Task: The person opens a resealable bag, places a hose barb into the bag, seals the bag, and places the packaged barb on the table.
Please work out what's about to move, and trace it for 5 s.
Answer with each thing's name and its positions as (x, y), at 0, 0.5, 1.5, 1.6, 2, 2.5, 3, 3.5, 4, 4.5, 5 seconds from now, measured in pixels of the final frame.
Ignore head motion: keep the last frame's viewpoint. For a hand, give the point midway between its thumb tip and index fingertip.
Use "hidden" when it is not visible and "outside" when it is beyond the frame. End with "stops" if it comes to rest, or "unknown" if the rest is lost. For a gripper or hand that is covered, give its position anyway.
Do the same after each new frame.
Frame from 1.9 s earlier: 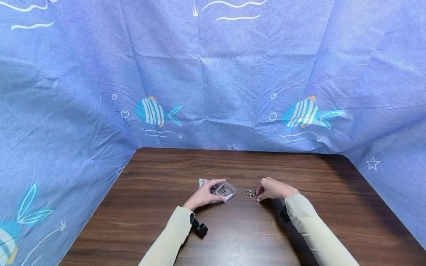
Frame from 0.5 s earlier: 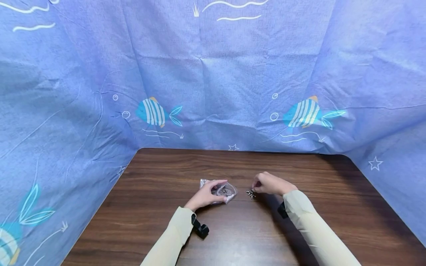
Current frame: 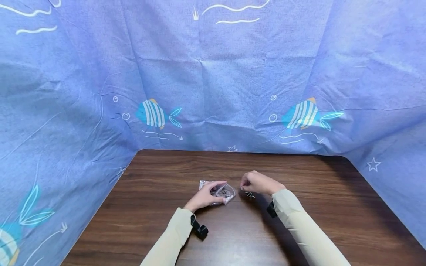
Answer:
small metal hose barb: hidden hidden hidden hidden (253, 196) (253, 196) (252, 196) (252, 196) (252, 196) (248, 189) (236, 187)
right hand: (243, 190) (234, 190) (250, 194) (252, 195) (255, 200) (254, 199) (253, 199) (254, 199) (254, 198) (250, 191) (238, 189)

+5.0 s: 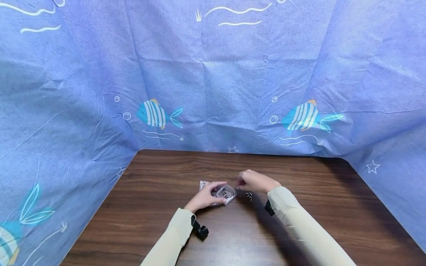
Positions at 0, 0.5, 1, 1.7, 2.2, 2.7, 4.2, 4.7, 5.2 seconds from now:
right hand: (239, 189) (234, 190) (247, 191) (254, 195) (254, 196) (253, 198) stops

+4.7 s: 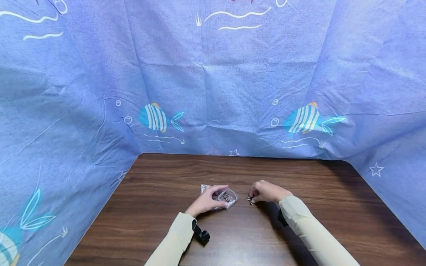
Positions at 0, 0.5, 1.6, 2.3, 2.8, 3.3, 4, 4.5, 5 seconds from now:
small metal hose barb: (252, 199) (252, 199) (252, 199) (251, 198) (246, 192) (238, 191) (232, 191) hidden hidden
right hand: (253, 203) (253, 203) (255, 202) (253, 199) (248, 194) (241, 194) (234, 195) (235, 196) (243, 197)

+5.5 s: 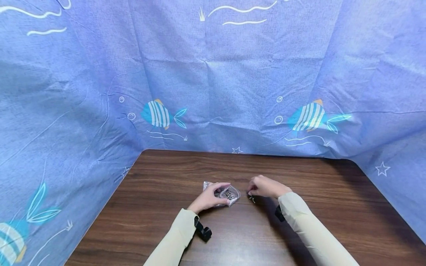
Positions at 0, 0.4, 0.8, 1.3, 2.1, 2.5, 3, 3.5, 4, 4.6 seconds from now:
small metal hose barb: hidden (250, 195) (250, 195) (250, 195) (250, 196) (251, 196) (250, 194) (245, 190) (240, 188) (236, 188)
right hand: (250, 195) (251, 196) (251, 196) (252, 197) (252, 197) (253, 197) (253, 196) (249, 192) (243, 190) (238, 190)

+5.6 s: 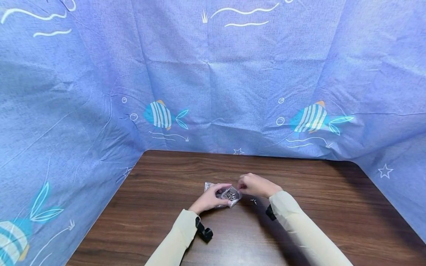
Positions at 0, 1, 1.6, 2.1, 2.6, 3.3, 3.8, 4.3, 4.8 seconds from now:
small metal hose barb: hidden (254, 200) (254, 200) (254, 199) (254, 199) (253, 196) (249, 192) (242, 190) (239, 189)
right hand: (239, 194) (252, 199) (255, 202) (256, 201) (256, 201) (256, 199) (251, 194) (245, 192) (241, 192)

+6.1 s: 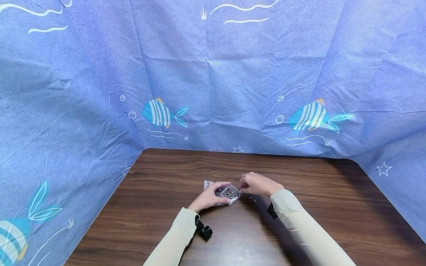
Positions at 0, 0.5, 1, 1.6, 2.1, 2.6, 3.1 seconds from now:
right hand: (241, 193) (247, 195) (250, 198) (252, 200) stops

